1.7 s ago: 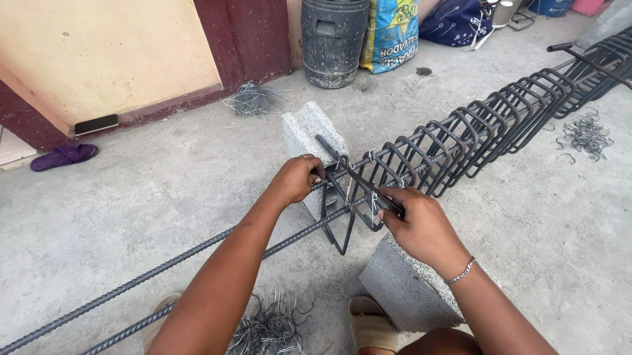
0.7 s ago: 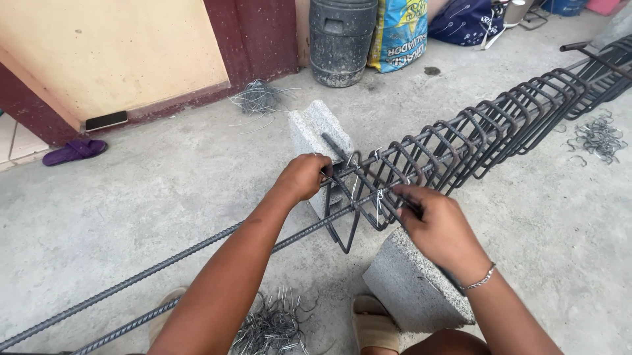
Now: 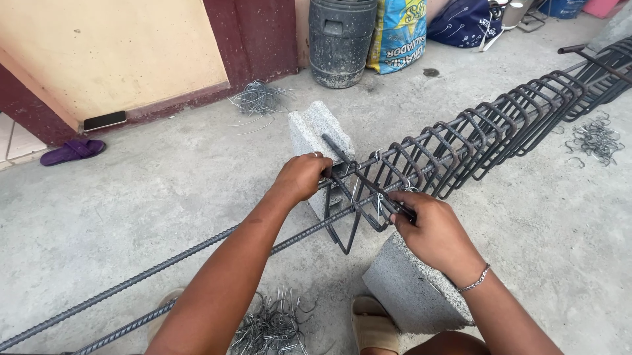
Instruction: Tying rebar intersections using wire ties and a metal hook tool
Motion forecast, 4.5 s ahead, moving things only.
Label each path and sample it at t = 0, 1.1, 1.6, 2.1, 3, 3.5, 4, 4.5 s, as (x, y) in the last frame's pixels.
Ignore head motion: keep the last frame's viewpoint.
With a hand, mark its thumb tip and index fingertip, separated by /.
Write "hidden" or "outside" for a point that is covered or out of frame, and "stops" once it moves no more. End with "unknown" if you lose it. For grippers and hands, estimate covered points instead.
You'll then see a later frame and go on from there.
metal rebar tying hook: (377, 194) (380, 188) (374, 193) (378, 201) (346, 219) (350, 205) (353, 216) (356, 219)
left hand: (321, 179)/(327, 176) (320, 177)/(324, 177) (319, 178)/(323, 177) (326, 184)/(327, 180) (332, 173)/(337, 172) (322, 169)/(330, 155) (326, 177)/(335, 167) (324, 188)/(342, 169)
right hand: (396, 221)/(389, 197) (394, 218)/(389, 194) (394, 222)/(384, 201) (397, 237)/(380, 203) (347, 266)/(345, 262) (375, 253)/(358, 237) (373, 264)/(355, 257) (371, 273)/(368, 269)

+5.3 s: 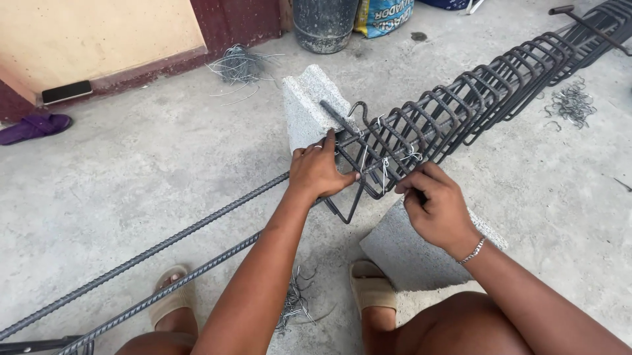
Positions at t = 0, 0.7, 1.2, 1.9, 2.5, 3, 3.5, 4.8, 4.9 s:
metal rebar tying hook: (388, 153) (384, 131) (375, 130) (366, 145) hidden hidden (415, 111) (402, 120) (401, 120)
rectangular rebar stirrup: hidden hidden hidden hidden outside outside (167, 288) (293, 218) (293, 218)
left hand: (355, 175)/(330, 133) (365, 191)/(332, 129) (368, 190)/(335, 129) (302, 195)/(301, 167) (23, 341)/(4, 310) outside (125, 271)/(129, 231) (298, 201)/(288, 171) (299, 200)/(288, 172)
right hand: (410, 196)/(398, 193) (409, 186)/(399, 180) (401, 186)/(392, 180) (403, 186)/(393, 180) unknown

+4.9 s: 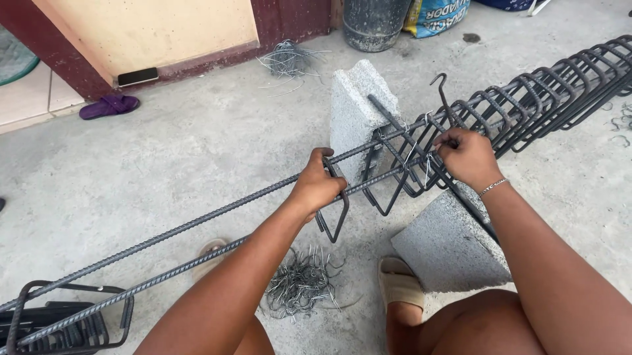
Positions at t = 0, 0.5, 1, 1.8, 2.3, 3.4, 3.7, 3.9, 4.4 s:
metal rebar tying hook: (448, 115) (441, 113) (368, 134) (395, 124) (420, 92) (450, 100) (446, 99) (438, 102) (426, 112)
rectangular rebar stirrup: (333, 199) (339, 197) (339, 193) (336, 196) (350, 194) (373, 185) (374, 183) (373, 184) (364, 173)
left hand: (340, 182)/(332, 156) (348, 188)/(337, 160) (225, 162)/(342, 152) (330, 209)/(315, 151) (358, 214)/(340, 152) (383, 200)/(363, 134) (387, 196)/(362, 135) (386, 198)/(363, 134) (254, 174)/(250, 161)
right hand: (438, 151)/(437, 146) (436, 150)/(432, 146) (416, 158)/(400, 150) (400, 144)/(387, 139) (414, 108)/(406, 104) (440, 124)/(430, 123) (438, 127)/(428, 123) (431, 129)/(421, 126) (429, 144)/(418, 134)

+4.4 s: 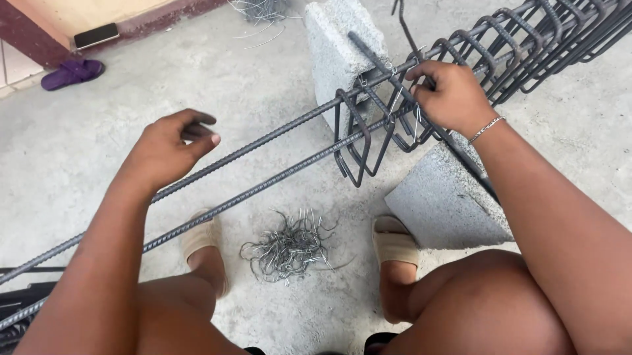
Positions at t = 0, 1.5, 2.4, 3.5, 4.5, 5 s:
metal rebar tying hook: (417, 51) hidden hidden hidden (411, 64) (410, 75)
short wire tie: hidden hidden hidden hidden (288, 246) (341, 239)
left hand: (214, 141)/(211, 126) (285, 246)/(285, 222) (288, 252)/(291, 249) (305, 252)/(311, 250) (284, 234)/(292, 241) (321, 235)/(341, 236)
right hand: (421, 92)/(408, 80) (432, 92)/(414, 90) (430, 89)/(415, 90) (430, 91)/(411, 91) (430, 96)/(413, 94) (418, 105)/(409, 94)

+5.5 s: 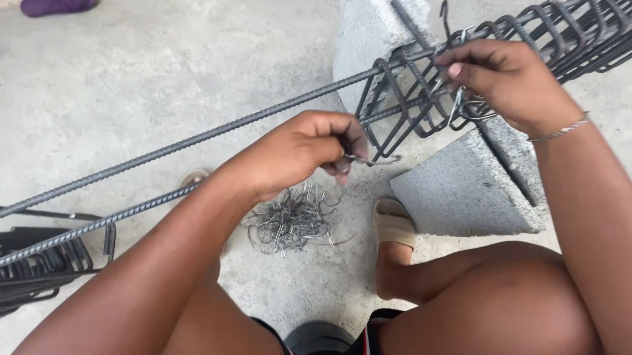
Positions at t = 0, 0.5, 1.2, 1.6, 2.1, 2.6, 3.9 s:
metal rebar tying hook: (452, 54) (462, 64) stops
short wire tie: (373, 161) (377, 146) (363, 185) (364, 192) (369, 169) (354, 167) (355, 125)
left hand: (343, 150)/(364, 155) (339, 142)/(366, 137) (348, 190)/(346, 209) (331, 199)/(319, 222) (338, 182)/(329, 209) (332, 177)/(333, 184) (331, 123)/(334, 125)
right hand: (454, 73)/(439, 63) (422, 146)/(395, 159) (380, 175)/(375, 192) (538, 40)/(395, 68) (446, 108)/(372, 148) (376, 160)/(361, 169) (381, 132)/(385, 150)

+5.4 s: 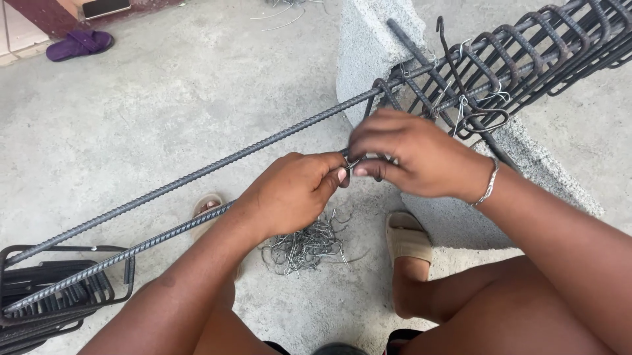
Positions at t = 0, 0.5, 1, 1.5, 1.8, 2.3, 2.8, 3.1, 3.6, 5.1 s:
metal rebar tying hook: (458, 81) (458, 81) (458, 81) (457, 72) (498, 56) (505, 71) (487, 83) (483, 80) (499, 88) (507, 113)
rectangular rebar stirrup: (383, 110) (383, 110) (383, 110) (383, 110) (383, 110) (383, 110) (383, 110) (383, 110) (383, 110) (389, 133)
short wire tie: (352, 165) (357, 166) (361, 147) (376, 159) (375, 151) (394, 124) (394, 122) (401, 123) (404, 124) (419, 117)
left hand: (336, 175)/(337, 192) (344, 171)/(347, 190) (333, 164)/(352, 169) (358, 179)/(364, 189) (363, 172)/(369, 179) (379, 154)/(387, 160) (380, 155)/(386, 156) (379, 154)/(386, 156) (379, 155)/(387, 155) (402, 113)/(396, 116)
right hand: (354, 170)/(350, 162) (364, 161)/(373, 168) (380, 153)/(365, 113) (450, 145)/(451, 76) (517, 68)/(511, 46) (536, 63)/(544, 51) (518, 70)/(527, 63) (517, 68)/(525, 61) (537, 71)/(518, 80) (515, 135)/(508, 143)

